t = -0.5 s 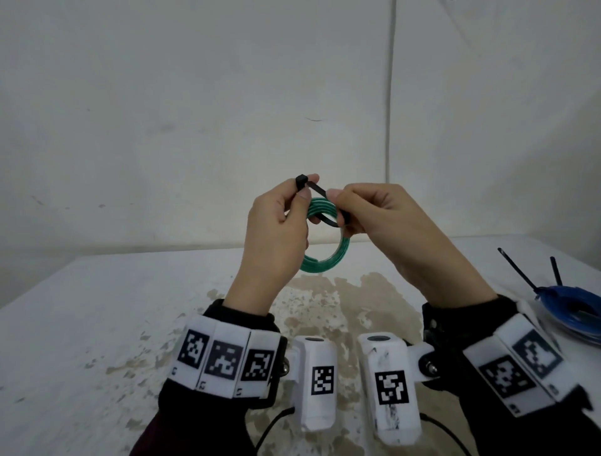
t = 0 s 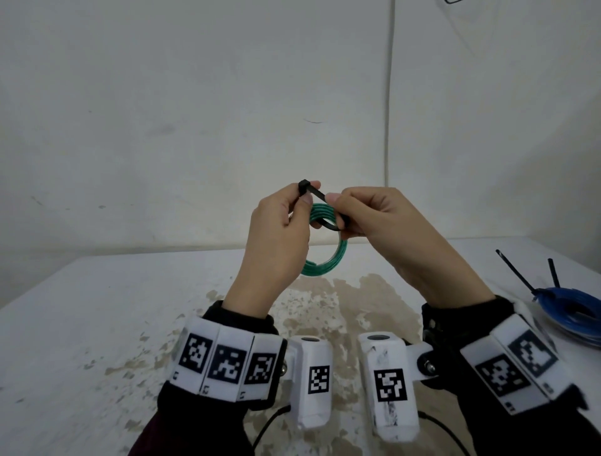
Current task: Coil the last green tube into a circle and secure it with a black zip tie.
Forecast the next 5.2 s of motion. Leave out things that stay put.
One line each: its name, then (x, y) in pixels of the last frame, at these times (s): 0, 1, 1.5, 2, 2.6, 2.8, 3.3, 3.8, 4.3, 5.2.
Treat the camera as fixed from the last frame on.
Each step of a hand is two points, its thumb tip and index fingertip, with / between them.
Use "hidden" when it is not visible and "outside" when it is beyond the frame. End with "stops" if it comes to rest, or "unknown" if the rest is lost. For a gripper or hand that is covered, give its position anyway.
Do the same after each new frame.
coiled green tube: (320, 240) (321, 239) (322, 240) (322, 260) (334, 264) (340, 257) (347, 261) (355, 264) (360, 263) (332, 263)
black zip tie: (321, 196) (321, 196) (323, 195) (344, 219) (355, 194) (366, 185) (366, 186) (372, 183) (381, 180) (365, 187)
left hand: (302, 191)/(324, 183) (303, 192)/(305, 204) (308, 190)/(309, 201) (334, 209)/(338, 217) (337, 210)/(351, 229) (338, 207)/(360, 212) (346, 207)/(356, 230) (370, 211)/(370, 241) (358, 217)/(367, 231) (349, 206)/(362, 225)
right hand: (329, 195)/(339, 228) (329, 193)/(339, 227) (330, 194)/(338, 228) (335, 196)/(335, 205) (347, 200)/(349, 208) (353, 190)/(364, 198) (356, 184)/(371, 195) (358, 185)/(376, 194) (371, 177)/(387, 188) (360, 185)/(372, 194)

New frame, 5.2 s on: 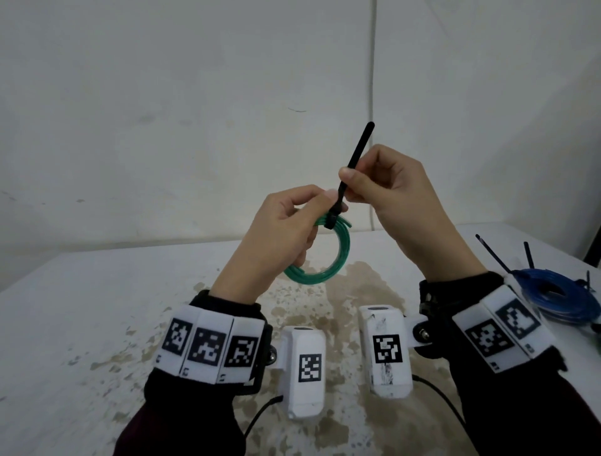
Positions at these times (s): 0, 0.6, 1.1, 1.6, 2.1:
coiled green tube: (316, 249) (325, 258) (413, 263) outside outside
black zip tie: (347, 174) (348, 184) (416, 202) outside outside
left hand: (331, 192)/(345, 211) (347, 204)/(355, 221) (393, 209)/(414, 218) (434, 291)/(450, 295) (426, 300)/(442, 305)
right hand: (342, 172)/(354, 181) (339, 186)/(354, 195) (442, 251)/(417, 260) outside outside

